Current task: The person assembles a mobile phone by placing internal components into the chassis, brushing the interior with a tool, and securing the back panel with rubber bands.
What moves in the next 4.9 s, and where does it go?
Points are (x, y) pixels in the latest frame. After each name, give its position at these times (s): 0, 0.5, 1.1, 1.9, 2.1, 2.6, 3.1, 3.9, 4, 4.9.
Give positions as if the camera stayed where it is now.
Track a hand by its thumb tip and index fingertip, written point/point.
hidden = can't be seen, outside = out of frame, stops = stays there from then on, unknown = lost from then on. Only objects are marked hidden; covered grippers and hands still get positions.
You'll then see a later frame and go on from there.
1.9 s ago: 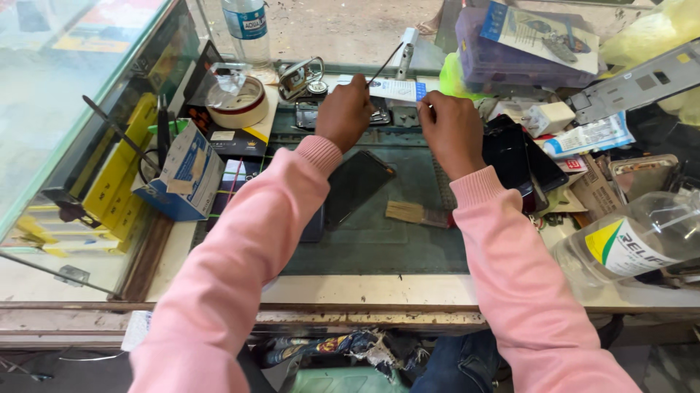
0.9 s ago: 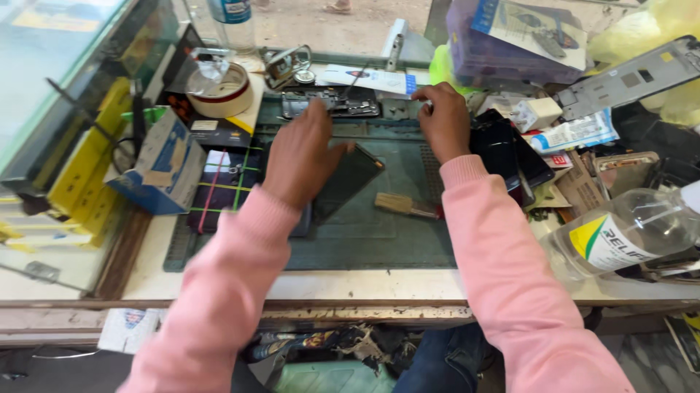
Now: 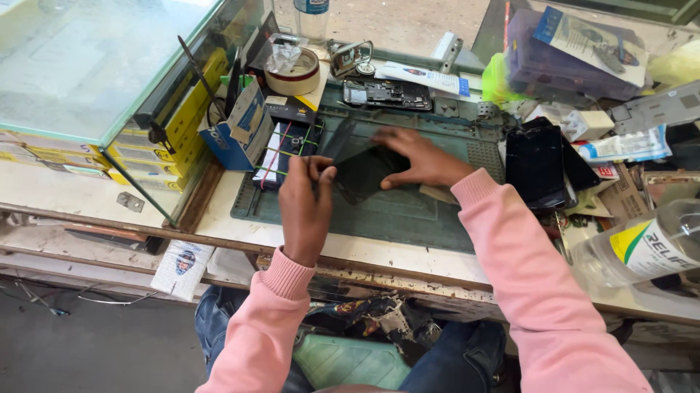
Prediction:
dark phone back panel: (335, 142) (341, 143) (344, 133) (349, 151) (359, 180) (365, 200) stops
red-handled brush: (440, 194) (440, 194) (440, 194) (464, 213) (461, 182) (482, 195) stops
thin red-handled screwdriver: (307, 147) (287, 141) (264, 133) (286, 157) (282, 169) (272, 201) (262, 232) (318, 225) (322, 221) (370, 172)
smoky translucent phone case: (366, 172) (371, 180) (519, 180) stops
left hand: (333, 170)/(317, 175) (313, 163)/(300, 177) (293, 157)/(281, 180) (306, 164)/(293, 177) (347, 215)/(340, 210) (373, 232)/(355, 232) (301, 243)/(284, 242) (342, 244)/(327, 238) (350, 250)/(335, 241) (311, 188)/(273, 168)
right hand: (384, 189)/(374, 134) (387, 204)/(387, 156) (574, 158)/(615, 128) (466, 222)/(482, 203) (446, 198)/(464, 182) (566, 237)/(561, 225) outside/(493, 375) (420, 250)/(420, 222) (379, 252)/(382, 220) (409, 148)/(405, 153)

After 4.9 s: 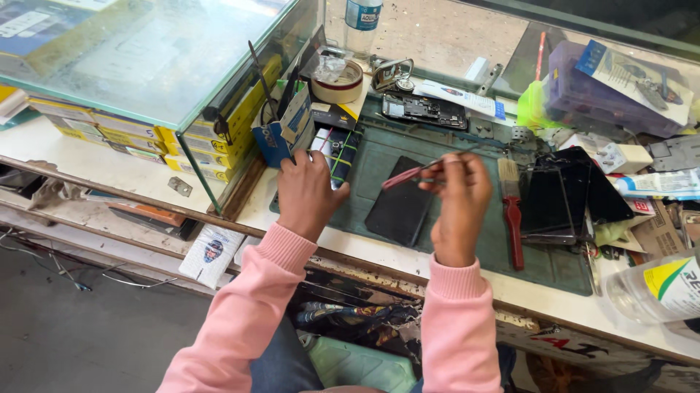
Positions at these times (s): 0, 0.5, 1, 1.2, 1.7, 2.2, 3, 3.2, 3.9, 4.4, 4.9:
phone wrapped in rubber bands: (334, 155) (341, 148) (345, 122) (398, 135) (416, 152) (413, 149) (397, 163) (394, 173) (381, 176) (399, 148) (426, 146)
thin red-handled screwdriver: (416, 172) (442, 186) (348, 162) stops
red rubber band: hidden hidden (342, 110) (390, 118) (433, 121) (437, 116) (426, 128) (414, 146) (414, 129) (414, 117) (423, 143)
left hand: (346, 188)/(313, 166) (299, 151)/(316, 156) (319, 183)/(299, 137) (374, 189)/(377, 137) (441, 128)/(424, 116) (436, 127)/(421, 115) (425, 138)/(414, 129) (420, 149)/(407, 147) (406, 157)/(395, 150) (416, 125)/(399, 125) (439, 117)/(412, 126)
right hand: (446, 157)/(441, 162) (464, 158)/(462, 159) (409, 126)/(393, 123) (476, 99)/(449, 98) (466, 127)/(457, 117) (461, 132)/(457, 122) (444, 146)/(450, 139) (444, 158)/(452, 152) (433, 168)/(431, 161) (442, 145)/(450, 127) (440, 133)/(455, 129)

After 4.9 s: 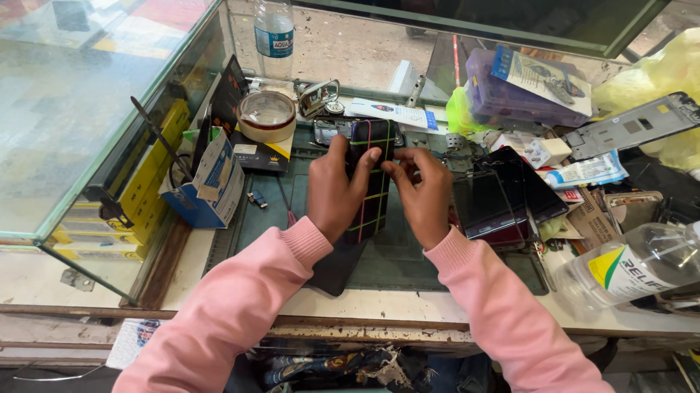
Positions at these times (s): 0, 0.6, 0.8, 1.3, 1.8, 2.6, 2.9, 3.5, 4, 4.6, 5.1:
phone wrapped in rubber bands: (370, 180) (380, 178) (383, 176) (387, 175) (407, 165) (306, 127) (322, 147) (323, 148) (301, 120) (287, 131) (100, 311)
red-handled brush: (430, 231) (430, 231) (430, 231) (430, 231) (430, 231) (430, 231) (430, 231) (495, 184) (469, 190) (332, 216) (263, 222)
green rubber band: hidden hidden hidden (399, 141) (432, 137) (402, 200) (390, 225) stops
red rubber band: (366, 175) (374, 144) (382, 142) (385, 143) (411, 140) (295, 131) (308, 147) (314, 149) (289, 126) (263, 134) (40, 335)
left hand: (378, 149)/(351, 161) (379, 155)/(355, 166) (385, 157)/(358, 169) (386, 158)/(360, 167) (407, 158)/(381, 158) (279, 85)/(271, 112) (302, 99)/(290, 122) (308, 104)/(297, 129) (262, 74)/(261, 107) (241, 72)/(265, 84) outside/(10, 241)
right hand: (382, 164)/(397, 157) (402, 157)/(405, 163) (409, 157)/(414, 162) (411, 155)/(412, 164) (455, 132)/(470, 131) (394, 183)/(394, 180) (409, 177)/(412, 165) (500, 203)/(516, 184) (486, 213)/(482, 193) (344, 220)/(344, 196) (264, 195)/(274, 165)

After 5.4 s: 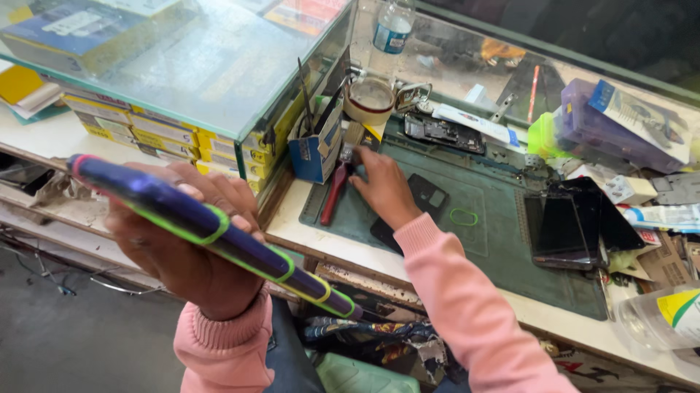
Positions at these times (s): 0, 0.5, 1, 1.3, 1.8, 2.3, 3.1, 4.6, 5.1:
phone wrapped in rubber bands: (224, 238) (376, 182) (396, 151) (399, 149) (421, 149) (436, 156) (440, 165) (500, 158) (498, 160)
dark phone back panel: (413, 210) (413, 210) (413, 210) (503, 226) (539, 220) stops
red-handled brush: (340, 175) hidden hidden hidden (367, 165) stops
green rubber band: (464, 217) hidden hidden hidden (479, 214) (482, 215) (507, 214) hidden hidden
red rubber band: (79, 168) (353, 191) (385, 155) (383, 149) (408, 150) (424, 155) (429, 162) hidden hidden
left hand: (130, 227)/(195, 206) (334, 147)/(345, 148) (379, 111)/(378, 132) (372, 109)/(382, 124) (404, 105)/(407, 120) (426, 111)/(416, 133) (435, 121)/(419, 142) (485, 181)/(494, 142) (472, 176)/(492, 139)
right hand: (353, 178)/(355, 150) (412, 168)/(410, 165) (471, 179)/(484, 165) (450, 197)/(445, 179) (477, 209)/(482, 204) (479, 215)/(481, 208) (514, 202)/(525, 192) (507, 160)/(510, 163) (499, 165)/(501, 172)

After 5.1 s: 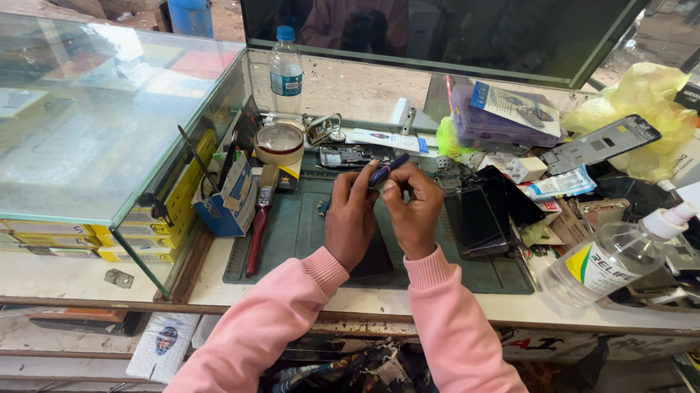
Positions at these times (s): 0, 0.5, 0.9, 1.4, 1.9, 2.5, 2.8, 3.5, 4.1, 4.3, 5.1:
phone wrapped in rubber bands: (385, 177) (374, 170) (359, 180) (353, 179) (323, 173) (321, 157) (337, 165) (331, 192) (339, 193) (338, 194) (312, 176)
dark phone back panel: (372, 246) (372, 246) (372, 246) (372, 246) (372, 246) (372, 246) (372, 246) (372, 246) (372, 246) (372, 246) (349, 242)
red rubber band: hidden hidden (346, 184) (335, 171) (308, 163) hidden hidden (400, 218) (414, 213) (412, 209) hidden
left hand: (370, 196)/(372, 161) (368, 191)/(366, 156) (359, 180)/(349, 152) (346, 168)/(351, 170) (329, 148)/(319, 174) (333, 153)/(316, 178) (346, 159)/(326, 176) (328, 154)/(303, 145) (348, 163)/(315, 138) (349, 165)/(317, 139) (300, 146)/(270, 128)
right hand: (386, 182)/(391, 187) (377, 178)/(379, 173) (367, 175)/(365, 162) (354, 175)/(365, 180) (331, 187)/(338, 184) (331, 198)/(336, 185) (342, 180)/(350, 184) (393, 216)/(404, 224) (429, 217)/(437, 217) (431, 212)/(439, 210) (381, 253)/(376, 228)

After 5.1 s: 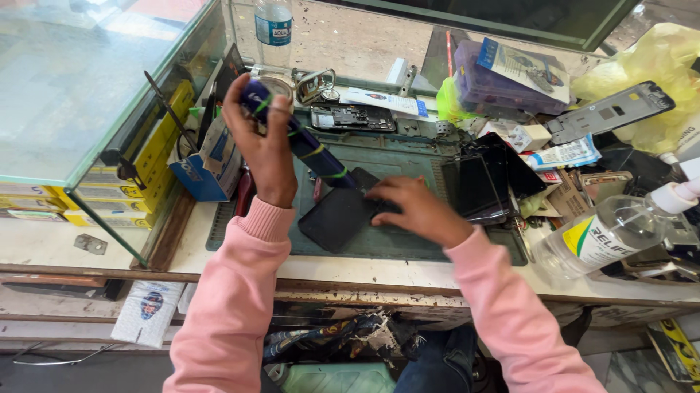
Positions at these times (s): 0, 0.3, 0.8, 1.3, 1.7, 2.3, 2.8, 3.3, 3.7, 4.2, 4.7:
phone wrapped in rubber bands: (301, 136) (269, 128) (284, 130) (264, 131) (260, 132) (260, 131) (251, 134) (251, 134) (256, 133) (261, 132) (265, 133)
dark phone back panel: (340, 211) (338, 199) (338, 199) (338, 199) (338, 199) (309, 204) stops
thin red-handled screwdriver: (318, 188) (318, 188) (318, 188) (318, 188) (318, 188) (318, 188) (281, 181) (373, 134) (386, 137) (416, 221) (421, 221)
green rubber band: (419, 188) (419, 188) (381, 184) (357, 182) stops
red rubber band: hidden hidden hidden (279, 207) (259, 216) stops
left hand: (286, 101)/(251, 78) (222, 91)/(211, 77) (263, 95)/(228, 61) (234, 89)/(201, 54) (224, 90)/(192, 58) (229, 91)/(197, 58) (215, 93)/(186, 62) (218, 97)/(190, 66) (226, 94)/(197, 64) (236, 94)/(206, 67) (240, 95)/(211, 71)
right hand: (374, 223)/(370, 196) (404, 176)/(398, 157) (384, 179)/(380, 172) (342, 194)/(364, 194) (341, 172)/(343, 152) (320, 230)/(331, 197) (283, 195)/(272, 173) (394, 116)/(390, 111) (414, 137)/(421, 124) (422, 245)/(430, 239) (423, 245)/(427, 229)

